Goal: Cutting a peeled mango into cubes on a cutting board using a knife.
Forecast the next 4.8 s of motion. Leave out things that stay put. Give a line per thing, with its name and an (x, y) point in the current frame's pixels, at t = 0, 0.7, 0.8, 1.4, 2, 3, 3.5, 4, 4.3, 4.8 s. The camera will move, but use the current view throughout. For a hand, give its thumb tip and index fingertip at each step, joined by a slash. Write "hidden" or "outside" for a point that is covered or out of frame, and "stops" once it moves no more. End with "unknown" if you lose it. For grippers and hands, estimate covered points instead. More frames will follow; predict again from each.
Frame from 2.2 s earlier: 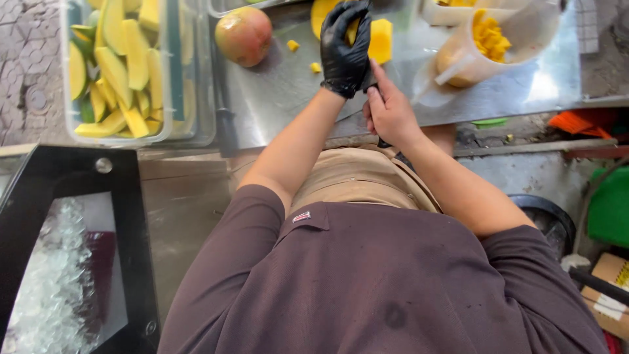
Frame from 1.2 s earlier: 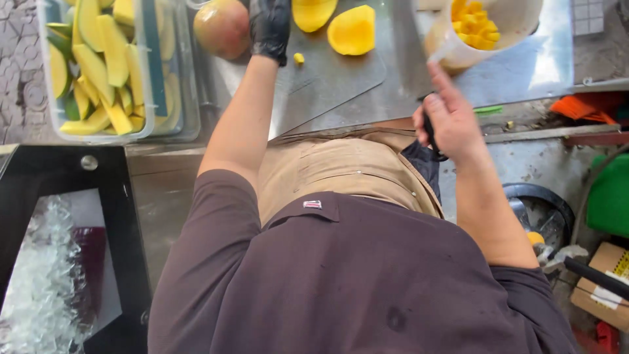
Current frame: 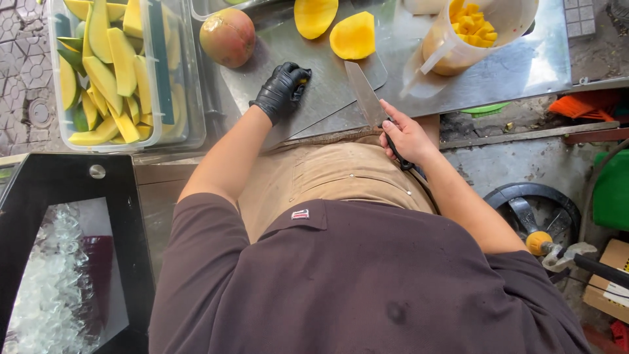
kitchen knife with black handle: (374, 108) (360, 113) (365, 120) (421, 117) (428, 91) (366, 67) (363, 75) (361, 76) (363, 106) (357, 79)
thick peeled mango piece: (353, 36) (353, 36) (353, 36) (381, 12) (385, 38) (348, 51) (353, 54) (355, 50) (344, 56) (337, 58)
left hand: (301, 89)/(308, 74) (387, 14)/(394, 5) (442, 0)/(430, 15) (390, 44)/outside (371, 50)/(355, 24) (352, 43)/(330, 14) (349, 49)/(318, 12) (350, 48)/(311, 18) (336, 37)/(328, 29) (351, 49)/(323, 35)
right hand: (384, 123)/(380, 101) (367, 120)/(362, 100) (369, 116)/(363, 97) (434, 140)/(426, 115) (449, 116)/(431, 102) (393, 100)/(379, 103) (386, 99)/(376, 109) (381, 96)/(375, 109) (374, 92)/(371, 100) (373, 94)/(375, 106)

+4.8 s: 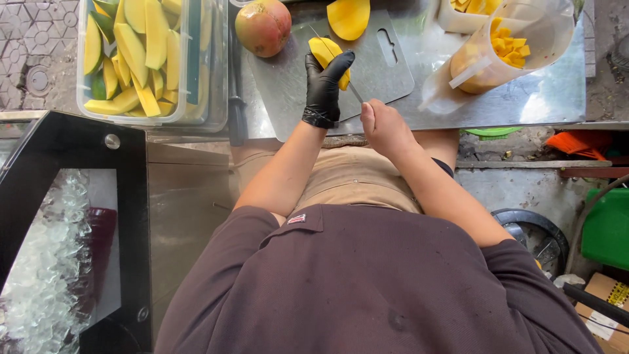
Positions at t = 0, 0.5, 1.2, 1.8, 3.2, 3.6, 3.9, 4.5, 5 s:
kitchen knife with black handle: (351, 87) (351, 89) (349, 93) (354, 81) (349, 75) (337, 87) (336, 77) stops
thick peeled mango piece: (330, 61) (334, 64) (335, 74) (328, 78) (318, 88) (321, 81) (323, 78) stops
thin peeled mango slice: hidden hidden (346, 65) (362, 51) stops
left hand: (349, 57)/(325, 39) (345, 61)/(333, 48) (340, 62)/(343, 64) (325, 72)/(329, 71) (324, 76)/(292, 55) (334, 106)/(307, 65) (340, 102)/(303, 58) (343, 101)/(318, 62) (342, 99)/(315, 59)
right hand: (364, 103)/(365, 116) (362, 103)/(363, 119) (358, 97)/(357, 119) (366, 89)/(363, 113) (362, 108)/(361, 77) (353, 115)/(347, 86) (354, 111)/(349, 80) (359, 111)/(351, 79) (358, 105)/(350, 74)

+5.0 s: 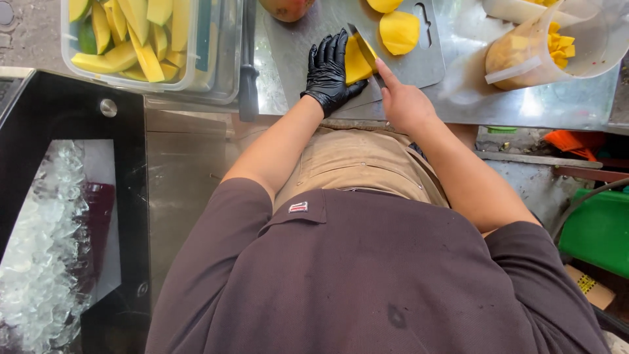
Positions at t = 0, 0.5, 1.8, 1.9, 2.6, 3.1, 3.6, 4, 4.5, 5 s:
kitchen knife with black handle: (369, 58) (375, 58) (372, 61) (370, 60) (372, 61) (375, 80) (371, 58) (370, 60) (388, 59) (369, 63)
thick peeled mango piece: (358, 59) (362, 60) (365, 59) (364, 58) (364, 59) (370, 64) (361, 57) (364, 57) stops
left hand: (364, 83)/(343, 33) (364, 90)/(343, 35) (367, 83)/(347, 35) (367, 82)/(346, 35) (370, 84)/(347, 37) (367, 99)/(368, 61) (361, 79)/(344, 14) (360, 82)/(342, 33) (368, 92)/(370, 59) (363, 84)/(345, 40)
right hand: (385, 94)/(383, 58) (388, 95)/(387, 59) (387, 103)/(387, 68) (384, 103)/(383, 67) (382, 103)/(383, 67) (381, 103)/(382, 67) (382, 99)/(386, 61) (382, 104)/(383, 67) (396, 97)/(401, 61) (381, 105)/(382, 68)

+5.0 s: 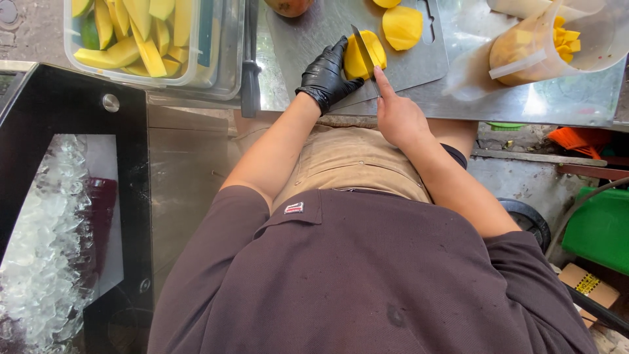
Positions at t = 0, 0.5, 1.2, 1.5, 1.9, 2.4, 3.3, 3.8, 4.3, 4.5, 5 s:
kitchen knife with black handle: (367, 59) (365, 60) (369, 59) (362, 51) (361, 63) (364, 68) (360, 57) (357, 61) (359, 77) (362, 80) (441, 106)
thick peeled mango piece: (364, 55) (364, 54) (366, 53) (363, 50) (365, 52) (369, 51) (368, 50) (366, 50) (363, 49) (360, 48) (374, 66)
left hand: (361, 81)/(343, 36) (364, 79)/(343, 33) (352, 81)/(366, 36) (354, 77)/(334, 27) (357, 76)/(343, 51) (358, 72)/(361, 44) (349, 82)/(337, 56) (351, 74)/(342, 62) (349, 74)/(338, 60) (350, 74)/(337, 60) (348, 86)/(394, 57)
right hand: (380, 102)/(380, 64) (377, 104)/(378, 67) (377, 99)/(377, 61) (377, 99)/(379, 60) (375, 103)/(374, 66) (374, 105)/(371, 68) (374, 101)/(374, 64) (373, 104)/(372, 68) (374, 116)/(367, 79) (381, 119)/(375, 83) (450, 151)/(456, 112)

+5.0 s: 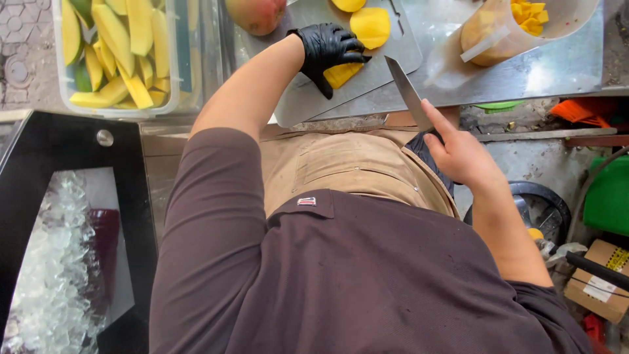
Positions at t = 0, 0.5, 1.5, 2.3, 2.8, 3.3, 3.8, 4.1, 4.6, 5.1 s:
kitchen knife with black handle: (412, 98) (375, 77) (349, 69) (349, 62) (343, 68) (344, 64) (343, 71) (345, 62) (341, 72) (343, 70)
thick peeled mango piece: (343, 71) (327, 57) (335, 65) (336, 67) (334, 64) (332, 64) (334, 65) (335, 64) (341, 62) (341, 60)
left hand: (324, 94)/(363, 58) (347, 73)/(325, 31) (349, 89)/(318, 40) (347, 93)/(317, 42) (343, 86)/(314, 46) (336, 90)/(306, 44) (335, 86)/(312, 49) (335, 87)/(312, 48) (331, 85)/(316, 52) (328, 85)/(312, 55)
right hand: (428, 140)/(428, 101) (386, 116)/(383, 81) (368, 102)/(361, 69) (367, 96)/(361, 60) (363, 104)/(355, 70) (365, 95)/(358, 60) (364, 104)/(356, 69) (365, 95)/(359, 60) (364, 107)/(354, 73) (363, 103)/(357, 67)

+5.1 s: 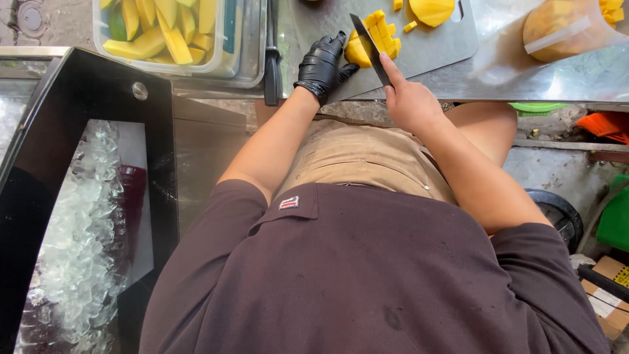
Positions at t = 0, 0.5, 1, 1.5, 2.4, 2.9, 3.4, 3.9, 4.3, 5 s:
kitchen knife with black handle: (372, 53) (365, 65) (377, 58) (409, 85) (381, 65) (581, 37) (532, 50) (545, 51) (606, 69) (567, 16)
thick peeled mango piece: (372, 42) (373, 46) (367, 41) (370, 42) (365, 22) (468, 11) outside stops
small mango cube: hidden hidden hidden hidden hidden hidden (550, 17) (550, 17) outside outside
left hand: (354, 69)/(342, 34) (353, 67)/(341, 51) (344, 63)/(333, 38) (376, 57)/(355, 16) (375, 12)/outside unknown
right hand: (388, 91)/(388, 52) (381, 100)/(374, 63) (398, 103)/(374, 75) (424, 111)/(424, 86) (379, 77)/(380, 45) (563, 64)/(605, 25) (535, 82)/(562, 40) (505, 104)/(546, 73) (544, 109)/(603, 94) (565, 6)/outside

